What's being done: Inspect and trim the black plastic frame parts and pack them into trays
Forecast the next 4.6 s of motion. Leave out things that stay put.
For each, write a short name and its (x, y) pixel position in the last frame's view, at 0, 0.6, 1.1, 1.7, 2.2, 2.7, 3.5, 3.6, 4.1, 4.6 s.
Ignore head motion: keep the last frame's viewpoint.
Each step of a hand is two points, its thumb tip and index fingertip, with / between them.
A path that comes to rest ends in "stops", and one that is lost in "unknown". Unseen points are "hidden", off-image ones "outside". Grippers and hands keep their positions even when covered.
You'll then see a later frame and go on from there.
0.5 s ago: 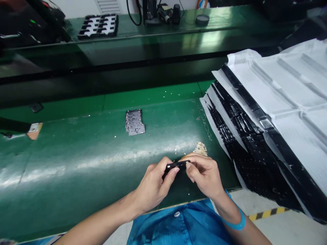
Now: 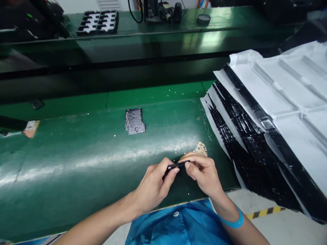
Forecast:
black plastic frame part: (178, 165) (179, 162) (178, 166) (179, 165) (178, 165) (189, 154) (185, 163) (184, 163) (182, 165) (179, 166)
left hand: (176, 169)/(172, 176) (175, 164)/(172, 174) (169, 161)/(169, 175) (169, 161)/(169, 173) (167, 160)/(167, 170) (174, 164)/(176, 168) (177, 164)/(174, 174) (176, 165)/(173, 175) (175, 168)/(174, 176) (167, 162)/(168, 174)
right hand: (185, 162)/(177, 166) (183, 164)/(177, 165) (182, 168)/(183, 181) (182, 167)/(184, 180) (181, 168)/(184, 181) (194, 157)/(193, 164) (194, 158)/(188, 160) (194, 158)/(188, 161) (190, 157)/(186, 162) (185, 161)/(181, 164)

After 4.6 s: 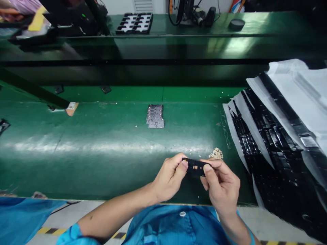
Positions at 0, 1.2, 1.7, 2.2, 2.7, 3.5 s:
black plastic frame part: (197, 167) (189, 170) (167, 147) (157, 129) stops
black plastic frame part: (106, 89) (106, 89) (106, 89) (106, 89) (129, 108) (199, 165)
left hand: (187, 160)/(184, 172) (180, 163)/(178, 175) (164, 144)/(163, 144) (147, 121)/(148, 118) (130, 89)/(122, 88) (191, 165)/(189, 166)
right hand: (205, 163)/(200, 165) (196, 166)/(191, 165) (188, 162)/(184, 156) (182, 163)/(179, 164) (183, 163)/(179, 164) (198, 162)/(195, 162)

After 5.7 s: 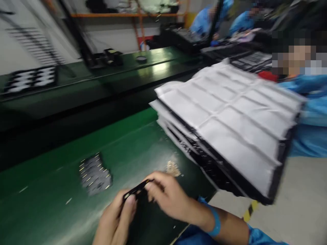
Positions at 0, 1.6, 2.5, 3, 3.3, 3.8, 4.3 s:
black plastic frame part: (137, 190) (155, 175) (143, 184) (145, 184) (144, 186) (147, 192) (142, 204)
right hand: (147, 184)/(142, 189) (163, 174)/(159, 173) (149, 191)/(147, 182) (139, 208)/(143, 187) (151, 188)/(150, 186) (161, 181)/(154, 176) (159, 185)/(155, 188)

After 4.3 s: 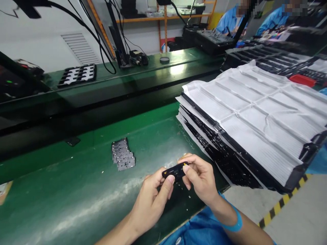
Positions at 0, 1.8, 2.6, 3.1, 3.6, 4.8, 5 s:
black plastic frame part: (175, 171) (176, 173) (167, 175) (163, 184) (160, 186) (157, 188) (155, 189)
right hand: (183, 164)/(180, 166) (170, 177)/(170, 175) (164, 176)/(166, 175) (167, 175)/(166, 179) (164, 179)/(160, 182) (157, 184)/(155, 183) (155, 185)/(153, 184)

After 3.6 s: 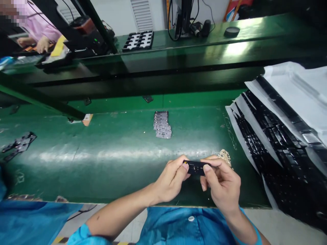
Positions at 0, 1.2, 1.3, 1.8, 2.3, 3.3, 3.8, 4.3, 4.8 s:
black plastic frame part: (196, 167) (191, 168) (189, 168) (182, 160) (164, 138) stops
black plastic frame part: (148, 99) (148, 99) (148, 99) (148, 99) (148, 99) (166, 92) (211, 164) (208, 162) (207, 161)
left hand: (189, 162)/(186, 175) (181, 162)/(179, 175) (179, 160)/(177, 174) (173, 156)/(173, 158) (156, 130)/(156, 128) (170, 90)/(172, 99) (198, 162)/(195, 170) (197, 166)/(195, 173) (197, 165)/(196, 174)
right hand: (207, 164)/(202, 165) (196, 165)/(192, 163) (195, 165)/(191, 163) (190, 159)/(188, 158) (193, 161)/(190, 160) (202, 163)/(201, 159) (211, 162)/(206, 159) (214, 160)/(205, 166) (213, 162)/(205, 166)

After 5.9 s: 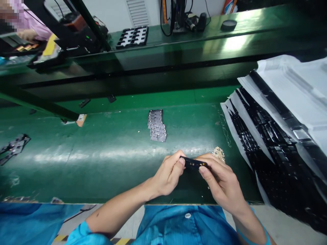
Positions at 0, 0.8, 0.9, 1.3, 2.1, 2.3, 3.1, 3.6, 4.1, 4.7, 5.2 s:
black plastic frame part: (194, 163) (200, 159) (205, 154) (202, 153) (202, 161) (202, 163) (196, 169) (192, 172) (187, 169) (159, 146) (156, 141)
left hand: (184, 158)/(183, 168) (187, 160)/(187, 166) (186, 159)/(189, 164) (194, 153)/(190, 163) (195, 164)/(189, 175) (194, 165)/(187, 176) (188, 165)/(185, 179) (182, 161)/(179, 176) (178, 164)/(175, 181) (156, 144)/(157, 145) (145, 128)/(146, 126)
right hand: (201, 167)/(190, 163) (208, 159)/(201, 160) (211, 156)/(206, 157) (209, 153)/(204, 156) (212, 159)/(206, 157) (212, 161)/(205, 159) (204, 164)/(199, 168) (197, 177)/(192, 171) (194, 166)/(189, 164) (184, 166)/(183, 156) (183, 165)/(180, 160)

